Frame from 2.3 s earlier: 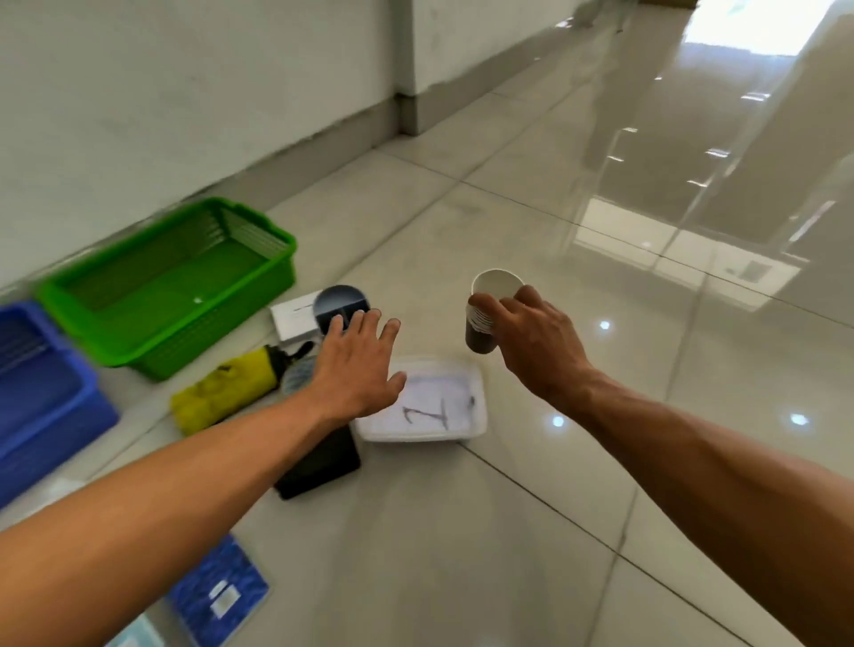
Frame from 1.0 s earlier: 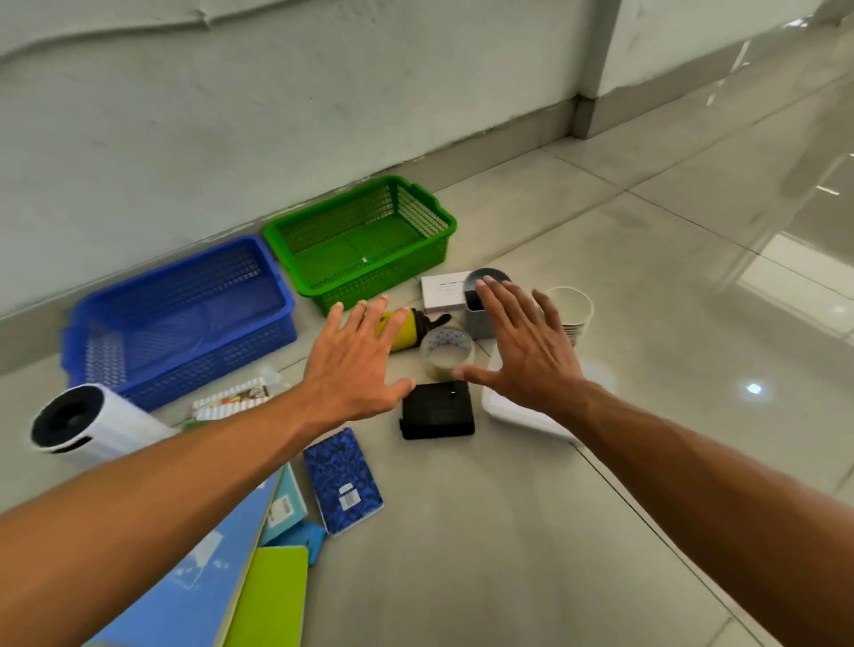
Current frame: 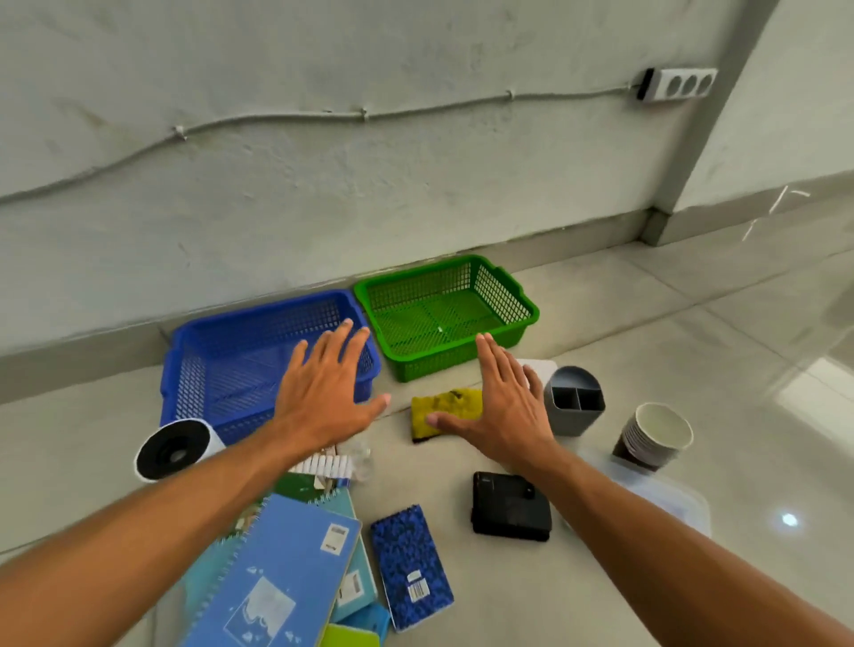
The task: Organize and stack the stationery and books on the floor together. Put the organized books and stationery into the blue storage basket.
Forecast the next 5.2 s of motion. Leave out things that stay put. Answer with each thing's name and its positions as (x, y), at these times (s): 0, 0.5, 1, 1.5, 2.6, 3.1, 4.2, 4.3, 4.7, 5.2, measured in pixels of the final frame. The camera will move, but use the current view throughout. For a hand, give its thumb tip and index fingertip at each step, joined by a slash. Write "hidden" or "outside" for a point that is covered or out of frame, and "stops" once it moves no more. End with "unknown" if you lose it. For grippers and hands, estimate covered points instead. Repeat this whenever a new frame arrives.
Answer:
white cylindrical projector: (180, 456) (180, 456) (180, 456) (180, 456) (181, 460) (185, 344) (208, 341) stops
left hand: (391, 397)/(363, 326) (233, 324)/(204, 256) (230, 294)/(185, 226) (205, 333)/(157, 285) (147, 389)/(137, 355) (174, 407)/(162, 375) (179, 412)/(165, 387) (178, 413)/(163, 389) (178, 412)/(161, 387) (238, 442)/(234, 428)
right hand: (428, 419)/(482, 334) (274, 360)/(317, 242) (211, 323)/(238, 218) (216, 349)/(247, 273) (162, 479)/(162, 403) (176, 337)/(191, 281) (193, 342)/(200, 293) (190, 343)/(195, 293) (220, 344)/(228, 291) (278, 448)/(279, 432)

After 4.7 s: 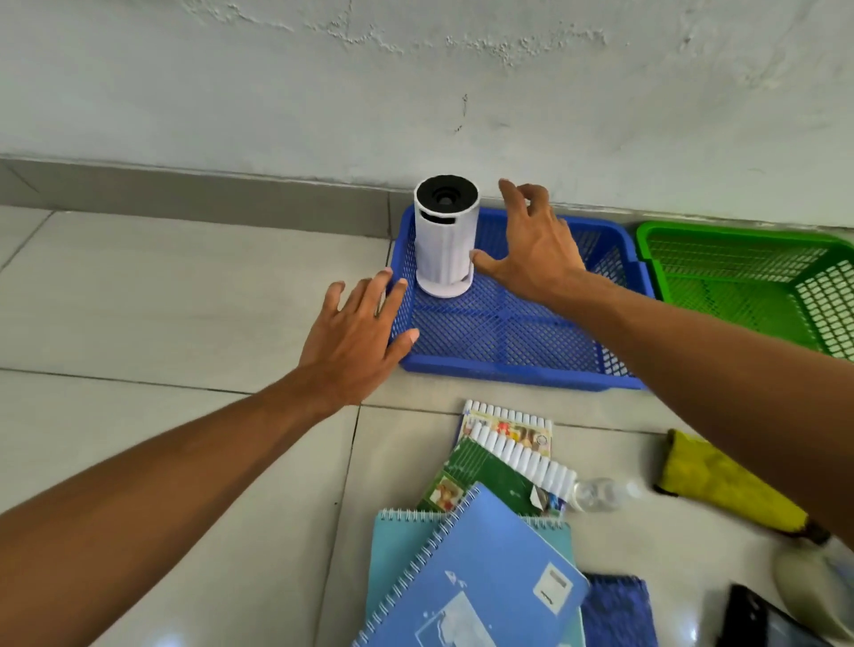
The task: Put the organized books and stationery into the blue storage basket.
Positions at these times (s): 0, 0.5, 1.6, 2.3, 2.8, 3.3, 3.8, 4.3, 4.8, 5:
blue and teal spiral notebooks: (474, 587) (474, 587) (491, 617) (492, 591) (571, 255) (529, 235) (547, 295) (544, 305) (560, 305) (560, 305)
left hand: (409, 328)/(393, 283) (469, 401)/(463, 374) (461, 407)/(473, 366) (460, 368)/(447, 348) (422, 319)/(410, 272) (427, 321)/(411, 290) (428, 320)/(412, 292) (424, 321)/(410, 297) (437, 322)/(424, 303) (445, 338)/(428, 313)
right hand: (472, 254)/(504, 182) (510, 427)/(512, 402) (513, 562)/(512, 468) (470, 564)/(494, 524) (595, 232)/(609, 228) (540, 281)/(549, 238) (497, 309)/(494, 257) (484, 332)/(486, 296) (496, 301)/(506, 268) (487, 321)/(498, 279)

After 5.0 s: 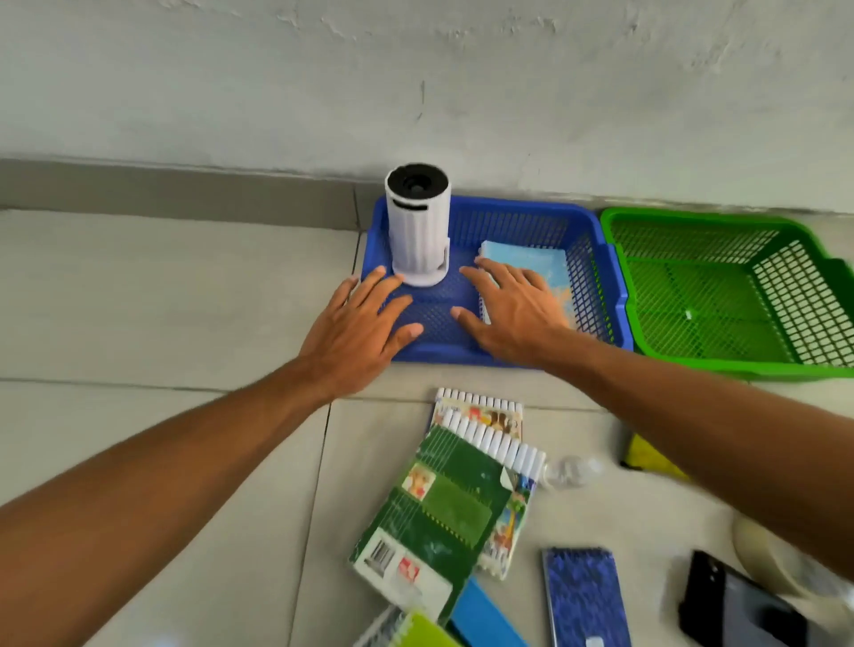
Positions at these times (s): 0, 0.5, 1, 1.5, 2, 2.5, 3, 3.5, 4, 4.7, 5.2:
lime green and patterned spiral notebooks: (411, 632) (411, 632) (411, 632) outside outside (396, 518) (458, 514) (563, 281) (553, 205) (548, 264) (543, 279)
left hand: (413, 325)/(397, 301) (404, 378)/(411, 323) (409, 377)/(411, 320) (407, 378)/(410, 321) (406, 377)/(409, 321) (426, 309)/(401, 328) (414, 341)/(398, 341) (389, 302)/(377, 245) (395, 309)/(404, 263) (393, 311)/(401, 279) (412, 317)/(396, 277)
right hand: (456, 307)/(467, 265) (424, 538)/(410, 469) outside/(353, 620) outside/(394, 619) outside/(378, 636) (434, 468)/(427, 437) (468, 458)/(485, 432) (562, 243)/(565, 225) (532, 260)/(514, 214) (475, 306)/(484, 264) (458, 299)/(469, 273)

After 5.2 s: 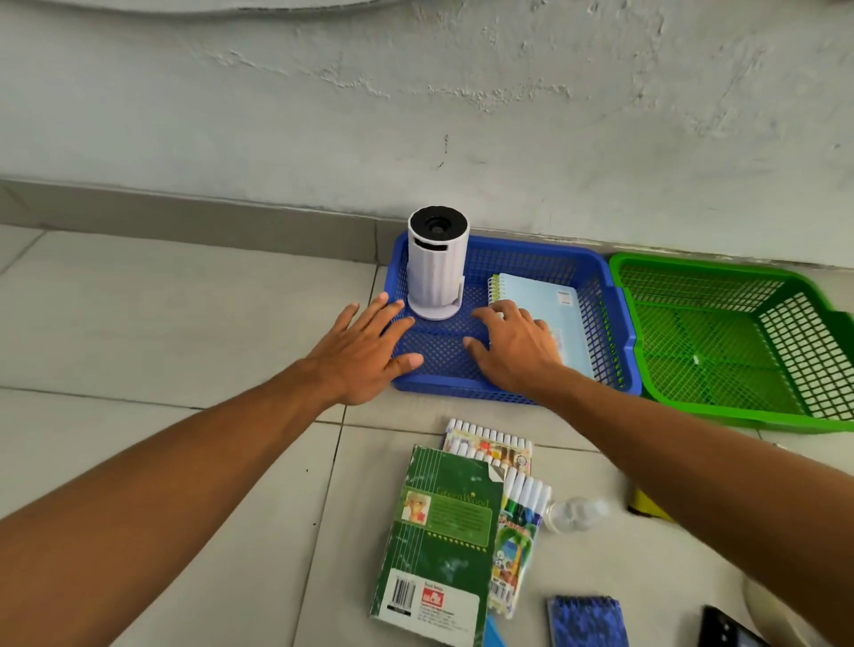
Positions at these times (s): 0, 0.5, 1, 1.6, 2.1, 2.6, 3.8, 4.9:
green paperback book: (440, 544) (439, 544) (456, 429) (558, 321) (548, 333) stops
packs of colored markers: (514, 507) (514, 507) (514, 507) (514, 507) (514, 507) (514, 507) (465, 498) (446, 330)
left hand: (423, 353)/(409, 313) (417, 357)/(409, 318) (416, 360)/(409, 321) (418, 356)/(407, 325) (417, 358)/(408, 329) (417, 359)/(405, 327) (411, 375)/(406, 336) (399, 355)/(377, 303)
right hand: (467, 337)/(478, 313) (440, 509)/(458, 438) (469, 382)/(474, 373) (560, 290)/(571, 251) (481, 368)/(500, 310) (481, 339)/(486, 302) (456, 483)/(465, 426) (433, 313)/(450, 261)

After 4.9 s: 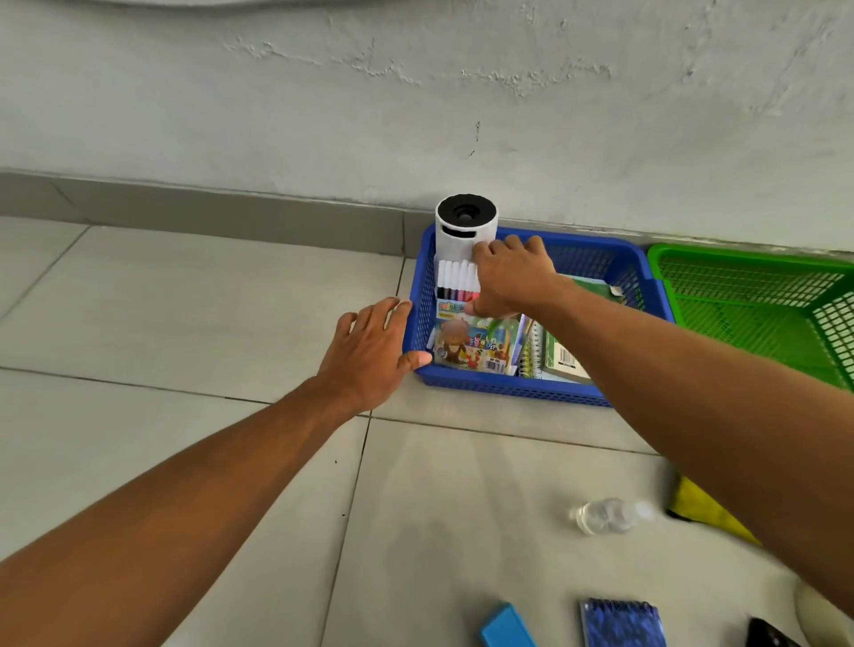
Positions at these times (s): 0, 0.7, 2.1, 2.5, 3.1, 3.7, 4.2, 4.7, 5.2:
packs of colored markers: (476, 324) (476, 322) (479, 330) (484, 339) (449, 335) (457, 333) (473, 335) stops
small clear spray bottle: (611, 516) (611, 516) (611, 516) (611, 516) (611, 516) (611, 516) (611, 516) (611, 516) (584, 494)
left hand: (429, 349)/(406, 296) (427, 348)/(405, 295) (432, 347)/(408, 294) (430, 347)/(406, 295) (428, 347)/(405, 297) (431, 350)/(410, 299) (451, 362)/(433, 316) (468, 387)/(471, 343) (464, 385)/(462, 345)
right hand: (462, 307)/(480, 253) (510, 300)/(511, 279) (488, 309)/(508, 290) (526, 306)/(557, 286) (446, 344)/(461, 297) (454, 348)/(464, 319) (507, 374)/(511, 333) (611, 520)/(611, 466) (588, 532)/(603, 487)

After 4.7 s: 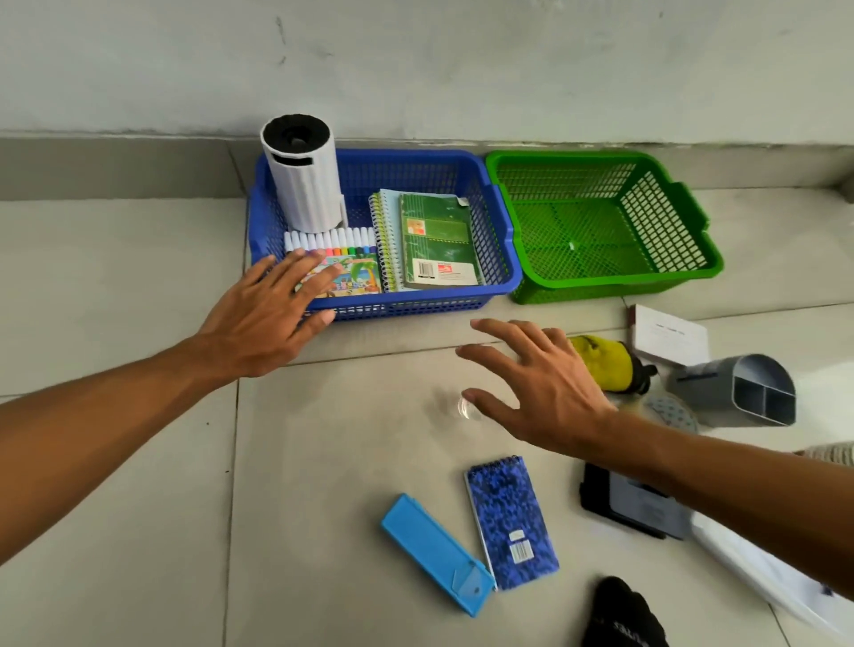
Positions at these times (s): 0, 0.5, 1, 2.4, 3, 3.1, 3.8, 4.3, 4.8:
small clear spray bottle: (467, 407) (455, 383) (366, 185) (352, 183) stops
light blue pencil case: (438, 554) (438, 554) hidden hidden (432, 551) (431, 543) (383, 225) (358, 256) (358, 255)
left hand: (328, 311)/(327, 269) (323, 309)/(318, 273) (311, 286)/(283, 227) (320, 286)/(290, 238) (313, 301)/(291, 258) (310, 305)/(291, 259) (309, 305)/(293, 258) (311, 305)/(294, 261) (319, 307)/(297, 262)
right hand: (467, 391)/(464, 348) (463, 412)/(470, 373) (371, 171)/(384, 165) (352, 340)/(346, 305) (405, 585)/(398, 481) (414, 565)/(398, 478) (368, 207)/(383, 227) (335, 246)/(369, 227) (358, 266)/(372, 235)

